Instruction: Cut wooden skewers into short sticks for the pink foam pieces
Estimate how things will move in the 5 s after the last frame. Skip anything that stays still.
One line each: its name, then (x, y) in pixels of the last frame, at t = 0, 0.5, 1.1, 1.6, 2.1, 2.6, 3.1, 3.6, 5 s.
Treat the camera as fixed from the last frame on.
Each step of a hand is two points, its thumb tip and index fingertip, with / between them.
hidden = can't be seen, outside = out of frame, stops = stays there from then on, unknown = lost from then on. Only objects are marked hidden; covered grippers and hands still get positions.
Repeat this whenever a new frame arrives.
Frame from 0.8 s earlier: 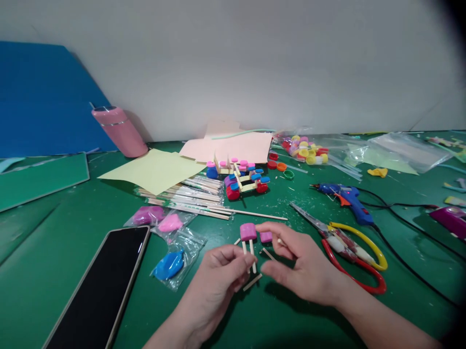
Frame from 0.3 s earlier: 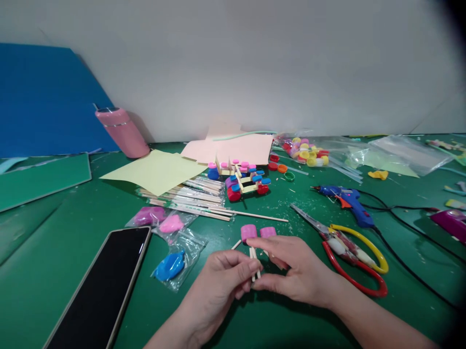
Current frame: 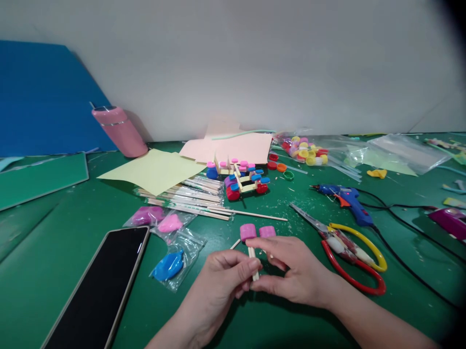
pair of short wooden sticks: (253, 264) (253, 261) (253, 261) (254, 264) (239, 248) (233, 241) (234, 241) (265, 258) (257, 255)
short wooden stick: (275, 249) (272, 252) hidden hidden (263, 253) (255, 260) (255, 260) hidden hidden
left hand: (260, 260)/(257, 279) (258, 259)/(259, 276) (258, 259)/(258, 274) (261, 258)/(259, 272) (243, 243)/(244, 255) (238, 238)/(238, 247) (240, 238)/(239, 250) (272, 251)/(271, 267) (262, 249)/(257, 264)
right hand: (253, 292)/(244, 248) (252, 293)/(244, 238) (254, 289)/(246, 242) (254, 288)/(246, 250) (272, 239)/(265, 252) (271, 239)/(262, 237) (283, 257)/(278, 262) (270, 245)/(270, 248) (262, 283)/(250, 234)

